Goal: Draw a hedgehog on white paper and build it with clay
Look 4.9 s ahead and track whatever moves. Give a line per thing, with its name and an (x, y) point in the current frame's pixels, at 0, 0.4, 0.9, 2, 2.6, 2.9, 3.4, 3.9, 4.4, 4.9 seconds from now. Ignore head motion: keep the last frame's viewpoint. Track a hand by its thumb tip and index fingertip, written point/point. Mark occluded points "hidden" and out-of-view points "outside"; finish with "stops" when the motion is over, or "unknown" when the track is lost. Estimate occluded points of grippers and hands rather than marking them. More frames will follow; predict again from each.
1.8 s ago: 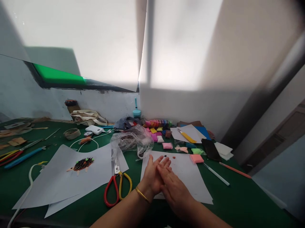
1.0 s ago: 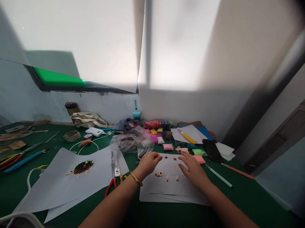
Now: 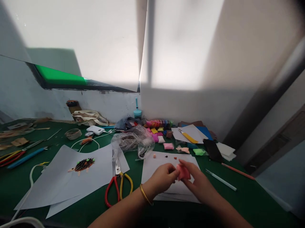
salmon-pink clay lump: (183, 172) (175, 184) (175, 185) (170, 176) (171, 176) (171, 174) (174, 178) (174, 171) (176, 175) (175, 170)
clear plastic clay wrapper: (183, 172) (175, 184) (175, 185) (170, 176) (172, 177) (171, 174) (174, 178) (174, 172) (176, 175) (176, 171)
left hand: (177, 171)/(177, 174) (172, 182)/(169, 185) (171, 182)/(170, 187) (175, 188)/(175, 193) (174, 189)/(176, 193) (173, 184)/(173, 190) (174, 183)/(174, 186) (176, 180)/(177, 185) (176, 182)/(176, 185) (175, 178)/(176, 182)
right hand: (185, 176)/(180, 159) (178, 191)/(170, 173) (179, 192)/(170, 173) (178, 190)/(177, 194) (179, 190)/(180, 194) (175, 186)/(176, 191) (174, 186)/(175, 188) (179, 182)/(180, 188) (180, 181)/(180, 187) (181, 179)/(182, 185)

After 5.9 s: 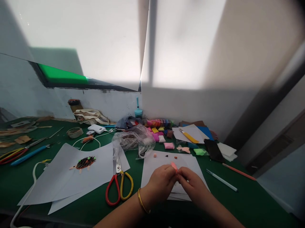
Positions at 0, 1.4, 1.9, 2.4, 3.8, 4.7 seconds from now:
salmon-pink clay lump: (174, 167) (180, 175) (182, 179) (180, 176) (176, 173) (176, 171)
clear plastic clay wrapper: (174, 168) (178, 175) (180, 178) (180, 176) (177, 173) (177, 171)
left hand: (177, 176)/(175, 181) (174, 173)/(174, 178) (177, 172)/(175, 178) (175, 170)/(173, 175) (175, 175)/(170, 175) (173, 171)/(170, 163)
right hand: (177, 174)/(177, 181) (176, 179)/(174, 175) (176, 179)/(175, 181) (175, 183)/(174, 168) (178, 179)/(172, 168) (178, 179)/(175, 165)

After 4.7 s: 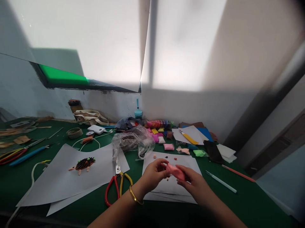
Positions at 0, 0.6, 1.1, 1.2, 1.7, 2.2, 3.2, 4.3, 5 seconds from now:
salmon-pink clay lump: (176, 172) (175, 172) (175, 174) (177, 173) (174, 171) (174, 171) (174, 172) (168, 167) (170, 168)
left hand: (173, 172)/(170, 164) (174, 173)/(170, 168) (174, 174)/(174, 167) (173, 172)/(173, 167) (168, 164)/(168, 167) (166, 166)/(166, 166) (165, 167)/(164, 169) (167, 170)/(162, 166) (165, 169)/(163, 163)
right hand: (178, 181)/(174, 166) (178, 179)/(175, 167) (176, 181)/(172, 167) (178, 181)/(174, 164) (181, 175)/(176, 169) (184, 173)/(179, 171) (182, 172)/(180, 172) (188, 170)/(189, 174) (185, 167)/(185, 173)

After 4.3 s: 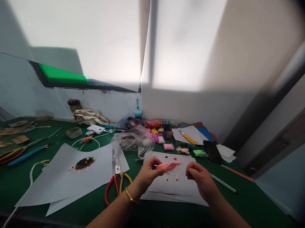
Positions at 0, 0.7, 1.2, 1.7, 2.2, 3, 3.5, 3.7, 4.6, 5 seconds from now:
salmon-pink clay lump: (168, 167) (170, 168) (173, 171) (172, 170) (173, 172) (171, 171) (173, 171) (173, 170) (173, 173) (174, 173)
left hand: (166, 170)/(162, 166) (165, 169)/(163, 163) (170, 175)/(167, 168) (171, 176)/(165, 171) (169, 172)/(166, 174) (170, 171)/(173, 173) (172, 173)/(175, 173) (171, 172)/(175, 169) (175, 171)/(179, 172) (176, 171)/(178, 171)
right hand: (188, 169)/(189, 174) (185, 167)/(185, 173) (180, 172)/(174, 170) (181, 171)/(179, 168) (186, 167)/(185, 170) (183, 170)/(180, 161) (185, 169)/(181, 162) (188, 168)/(184, 161) (180, 171)/(176, 168) (181, 171)/(176, 169)

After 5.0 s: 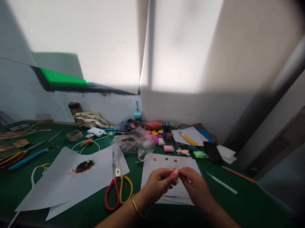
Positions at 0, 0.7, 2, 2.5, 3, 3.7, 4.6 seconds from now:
salmon-pink clay lump: (174, 175) (169, 169) hidden (171, 169) (173, 165) (183, 169) hidden
clear plastic clay wrapper: (177, 171) (179, 164) (203, 165) stops
clear plastic bag with dark contents: (133, 144) (133, 144) (133, 144) (133, 144) (133, 144) (125, 140) (131, 142)
left hand: (175, 173)/(178, 173) (172, 168)/(175, 168) (162, 155)/(173, 154) (164, 156)/(178, 156) (166, 152)/(177, 157) (141, 133)/(140, 133) (161, 151)/(168, 148)
right hand: (180, 172)/(176, 171) (185, 164)/(185, 158) (155, 180)/(152, 161) (165, 170)/(159, 157) (170, 164)/(168, 151) (186, 159)/(179, 159) (164, 169)/(159, 153)

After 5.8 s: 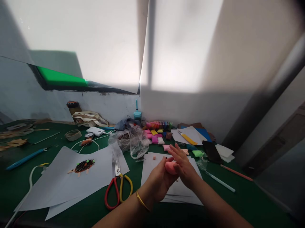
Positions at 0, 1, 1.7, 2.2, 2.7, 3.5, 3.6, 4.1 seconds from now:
salmon-pink clay lump: (172, 167) hidden hidden hidden hidden hidden hidden (167, 181)
left hand: (165, 156)/(174, 156) (160, 154)/(167, 148) unknown

